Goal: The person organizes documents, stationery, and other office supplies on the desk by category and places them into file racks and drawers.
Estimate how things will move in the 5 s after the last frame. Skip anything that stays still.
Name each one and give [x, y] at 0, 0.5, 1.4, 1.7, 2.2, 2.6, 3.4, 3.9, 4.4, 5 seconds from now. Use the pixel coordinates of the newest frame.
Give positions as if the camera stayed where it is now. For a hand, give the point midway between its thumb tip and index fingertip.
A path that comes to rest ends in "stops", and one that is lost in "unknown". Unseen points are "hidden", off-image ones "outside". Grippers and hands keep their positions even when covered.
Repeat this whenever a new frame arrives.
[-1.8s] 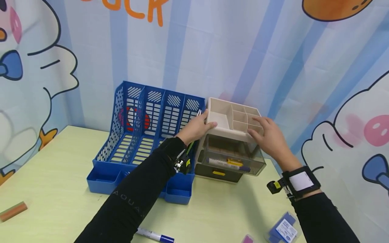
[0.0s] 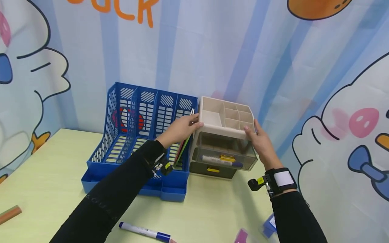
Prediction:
white marker with blue cap: [145, 232] [145, 232] [145, 232] [145, 232] [145, 232] [145, 232] [145, 232] [149, 231] [151, 222] [156, 213]
left hand: [200, 119] [196, 125] [176, 146] [169, 153] [168, 170] [169, 186] [160, 221] [156, 226] [157, 218] [162, 210]

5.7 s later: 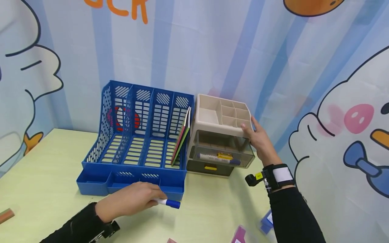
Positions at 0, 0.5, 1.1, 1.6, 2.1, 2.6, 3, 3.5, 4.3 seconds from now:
white marker with blue cap: [159, 200] [167, 187] [177, 169] [187, 154] [201, 138] [214, 125] [222, 126] [222, 136] [221, 143]
left hand: [165, 197] [172, 183] [181, 166] [189, 153] [202, 137] [214, 125] [223, 126] [221, 136] [222, 143]

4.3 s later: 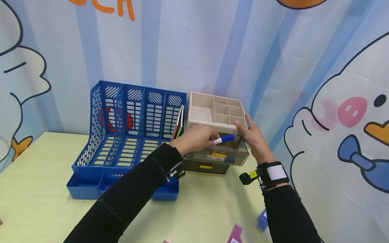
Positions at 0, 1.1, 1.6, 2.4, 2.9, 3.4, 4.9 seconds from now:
white marker with blue cap: [215, 142] [215, 154] [210, 153] stops
left hand: [216, 141] [214, 146] [216, 142] [202, 112] [193, 109] [194, 111] [194, 112]

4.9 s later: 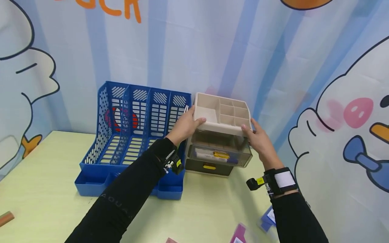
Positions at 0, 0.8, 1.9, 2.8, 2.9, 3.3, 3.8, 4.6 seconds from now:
translucent top drawer with yellow handle: [221, 148] [221, 148] [221, 148] [220, 148] [220, 147] [221, 143] [219, 140] [220, 139]
right hand: [242, 120] [240, 124] [237, 143] [221, 153] [221, 151] [221, 146] [219, 140] [218, 143]

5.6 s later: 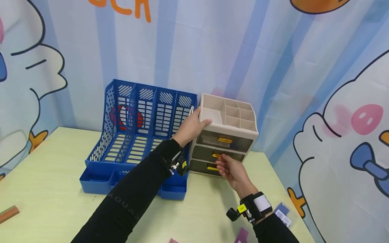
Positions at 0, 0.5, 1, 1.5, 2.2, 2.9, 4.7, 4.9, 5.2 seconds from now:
translucent middle drawer with yellow handle: [217, 155] [218, 159] [218, 162] [219, 163] stops
flat purple plastic case with label: [242, 237] [242, 237] [242, 237] [242, 237] [242, 237] [242, 237] hidden hidden [221, 233]
right hand: [218, 154] [218, 159] [218, 166] [220, 169] [231, 187] [233, 214] unknown

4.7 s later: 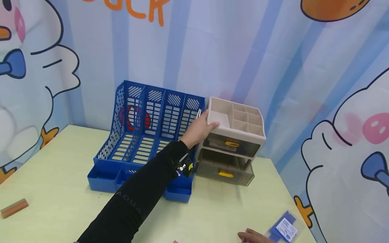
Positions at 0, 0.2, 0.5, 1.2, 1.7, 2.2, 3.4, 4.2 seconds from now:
flat purple plastic case with label: hidden hidden [227, 237] [230, 229] [231, 216] [233, 187] [221, 157] [218, 160]

